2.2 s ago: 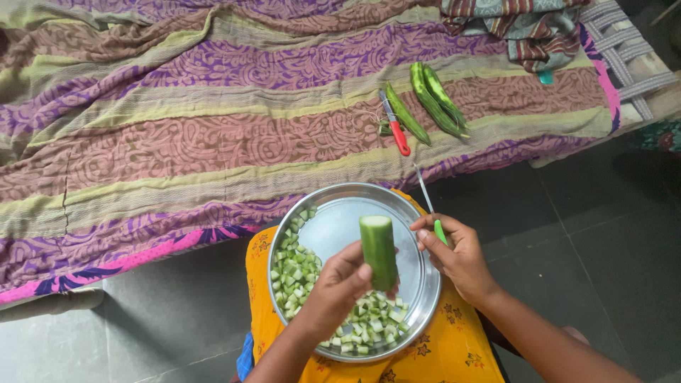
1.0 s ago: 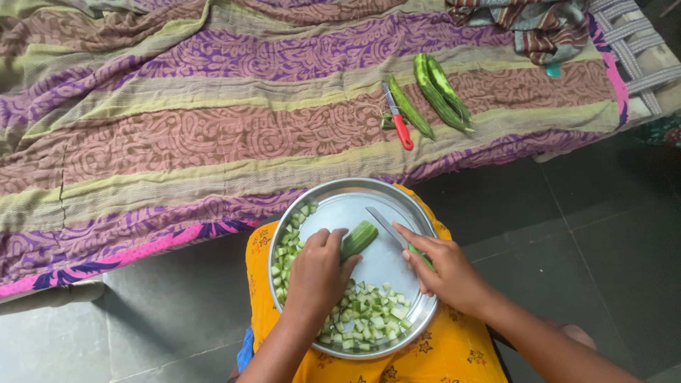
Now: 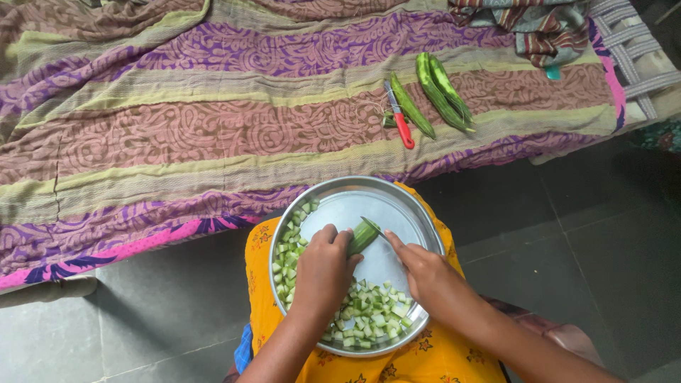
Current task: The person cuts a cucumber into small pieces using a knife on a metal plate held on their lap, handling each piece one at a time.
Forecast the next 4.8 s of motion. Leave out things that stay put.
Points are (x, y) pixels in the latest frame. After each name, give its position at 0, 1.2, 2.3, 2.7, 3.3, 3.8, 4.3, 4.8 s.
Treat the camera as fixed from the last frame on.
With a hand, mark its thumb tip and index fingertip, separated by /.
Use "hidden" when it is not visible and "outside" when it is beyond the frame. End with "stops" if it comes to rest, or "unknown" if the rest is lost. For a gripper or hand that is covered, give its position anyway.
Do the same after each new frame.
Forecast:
green-handled knife: (390, 242) (385, 242) (419, 269) (422, 235) (397, 250) (386, 254) stops
thick cucumber piece: (359, 238) (361, 237) (343, 208) (337, 204) stops
left hand: (359, 260)/(350, 232) (359, 260)/(352, 244) (337, 224)/(345, 196) (352, 244)/(357, 229) (370, 256)/(353, 239) (370, 256)/(355, 243) stops
right hand: (408, 270)/(387, 228) (408, 273)/(387, 233) (435, 282)/(402, 257) (434, 250)/(413, 221) (413, 270)/(394, 240) (408, 281)/(388, 247) (411, 289)/(384, 243) (413, 286)/(388, 247)

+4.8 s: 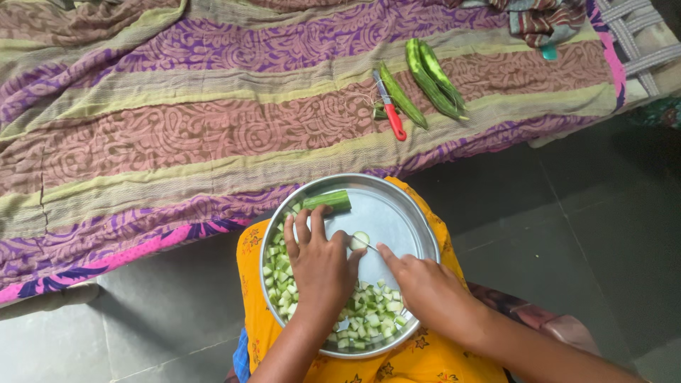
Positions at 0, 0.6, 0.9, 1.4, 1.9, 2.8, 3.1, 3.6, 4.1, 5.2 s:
green-handled knife: (378, 252) (406, 263) (398, 257) (391, 249) (383, 254) (384, 255) (395, 258) (382, 252) (378, 254) (398, 260)
left hand: (363, 253)/(346, 246) (363, 250)/(334, 237) (354, 253)/(348, 232) (357, 256)/(346, 246) (355, 255)/(346, 250) (354, 252)/(347, 252) (354, 253)/(346, 253) (358, 258)/(343, 256) (356, 257)/(344, 257) (360, 254)/(351, 253)
right hand: (409, 282)/(382, 243) (439, 281)/(404, 254) (428, 279)/(396, 247) (414, 275)/(388, 238) (413, 279)/(380, 242) (417, 283)/(384, 244) (429, 286)/(396, 249) (415, 278)/(379, 239) (411, 280)/(376, 242) (432, 288)/(394, 248)

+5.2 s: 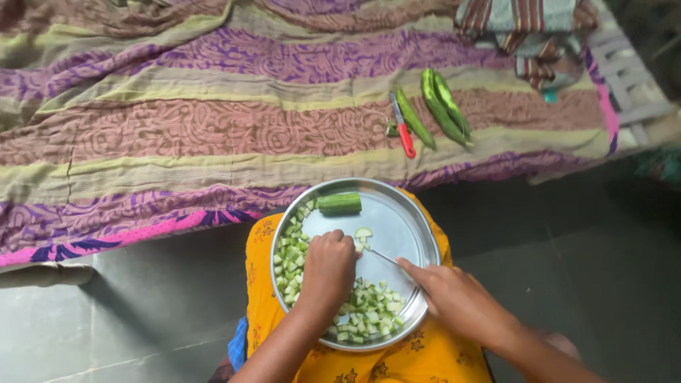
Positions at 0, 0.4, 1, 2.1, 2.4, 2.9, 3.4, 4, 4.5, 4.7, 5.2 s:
green-handled knife: (396, 264) (390, 263) (390, 259) (388, 260) (388, 261) (393, 261) (406, 260) (414, 234) stops
left hand: (359, 255)/(351, 253) (363, 257)/(357, 255) (361, 252)/(354, 252) (358, 251)/(353, 252) (361, 254)/(354, 252) (359, 251)/(354, 250) (358, 252)/(352, 245) (361, 258)/(370, 243) (374, 279)/(397, 255) (377, 269)/(393, 241) (379, 269)/(396, 248)
right hand: (426, 294)/(394, 252) (408, 284)/(385, 252) (409, 275)/(386, 248) (406, 279)/(381, 246) (404, 278)/(381, 245) (418, 283)/(390, 249) (425, 277)/(403, 252) (422, 252)/(410, 224) stops

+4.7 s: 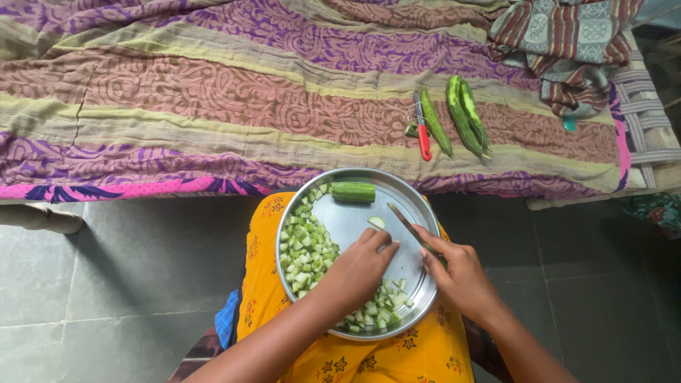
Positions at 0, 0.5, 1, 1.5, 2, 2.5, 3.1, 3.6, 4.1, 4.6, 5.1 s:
green-handled knife: (418, 236) (417, 237) (413, 238) (399, 251) (389, 255) (385, 256) (403, 253) (390, 255) (380, 256) (386, 260) (410, 251)
half-moon cucumber slice: (377, 222) (377, 222) (372, 231) (368, 238) (366, 238) (369, 238) (362, 236) (361, 235) hidden hidden hidden
left hand: (376, 267)/(396, 243) (378, 268)/(399, 249) (363, 245)/(369, 230) (369, 248)/(359, 236) (363, 246)/(354, 242) (356, 243)/(356, 243) (359, 248)/(351, 238) (357, 246)/(350, 237) (357, 245)/(349, 242) (340, 238)/(343, 236) (348, 236)/(347, 236)
right hand: (423, 253)/(415, 224) (421, 253)/(415, 224) (422, 259)/(411, 227) (411, 273)/(397, 242) (403, 281)/(388, 244) (404, 285)/(388, 243) (417, 278)/(400, 242) (405, 282)/(387, 242) (397, 282)/(379, 244) (411, 291)/(389, 250) (421, 270)/(409, 247)

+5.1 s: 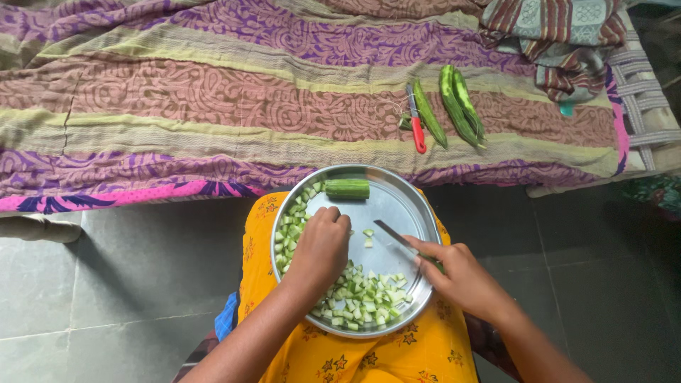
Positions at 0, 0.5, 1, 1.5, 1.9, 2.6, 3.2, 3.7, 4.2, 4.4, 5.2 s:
green-handled knife: (408, 245) (413, 232) (413, 232) (411, 232) (410, 234) (402, 236) (391, 232) (390, 233) (391, 233) (396, 229) (390, 233)
thick cucumber piece: (347, 188) (347, 188) (347, 188) (347, 188) (351, 193) (362, 224) stops
left hand: (343, 233)/(343, 233) (369, 259)/(375, 249) (371, 275)/(394, 263) (360, 241)/(380, 221) (336, 212)/(343, 187) (357, 244)/(355, 222) stops
right hand: (419, 264)/(406, 241) (419, 248)/(408, 217) (418, 248)/(408, 217) (420, 249)/(408, 218) (416, 249)/(406, 220) (408, 255)/(397, 220) (402, 257)/(390, 222) (405, 264)/(388, 221) (406, 259)/(390, 220) (409, 258)/(395, 216) (406, 264)/(389, 221)

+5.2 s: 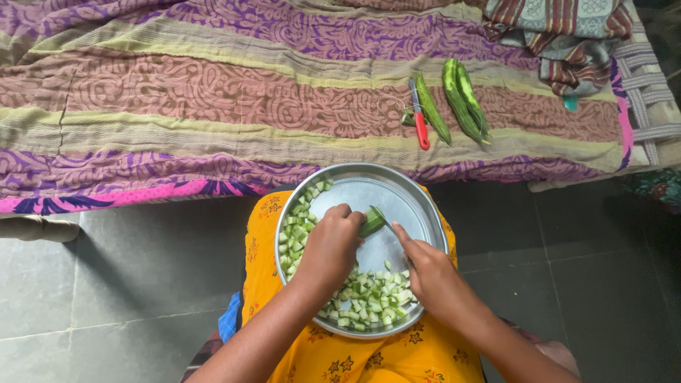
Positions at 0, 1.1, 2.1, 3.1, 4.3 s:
green-handled knife: (394, 231) (392, 234) (387, 234) (416, 261) (420, 238)
thick cucumber piece: (368, 223) (367, 224) (372, 225) (360, 217) (357, 181)
right hand: (410, 262)/(393, 219) (409, 265)/(392, 222) (406, 264)/(389, 223) (437, 280)/(409, 252) (426, 253)/(414, 223)

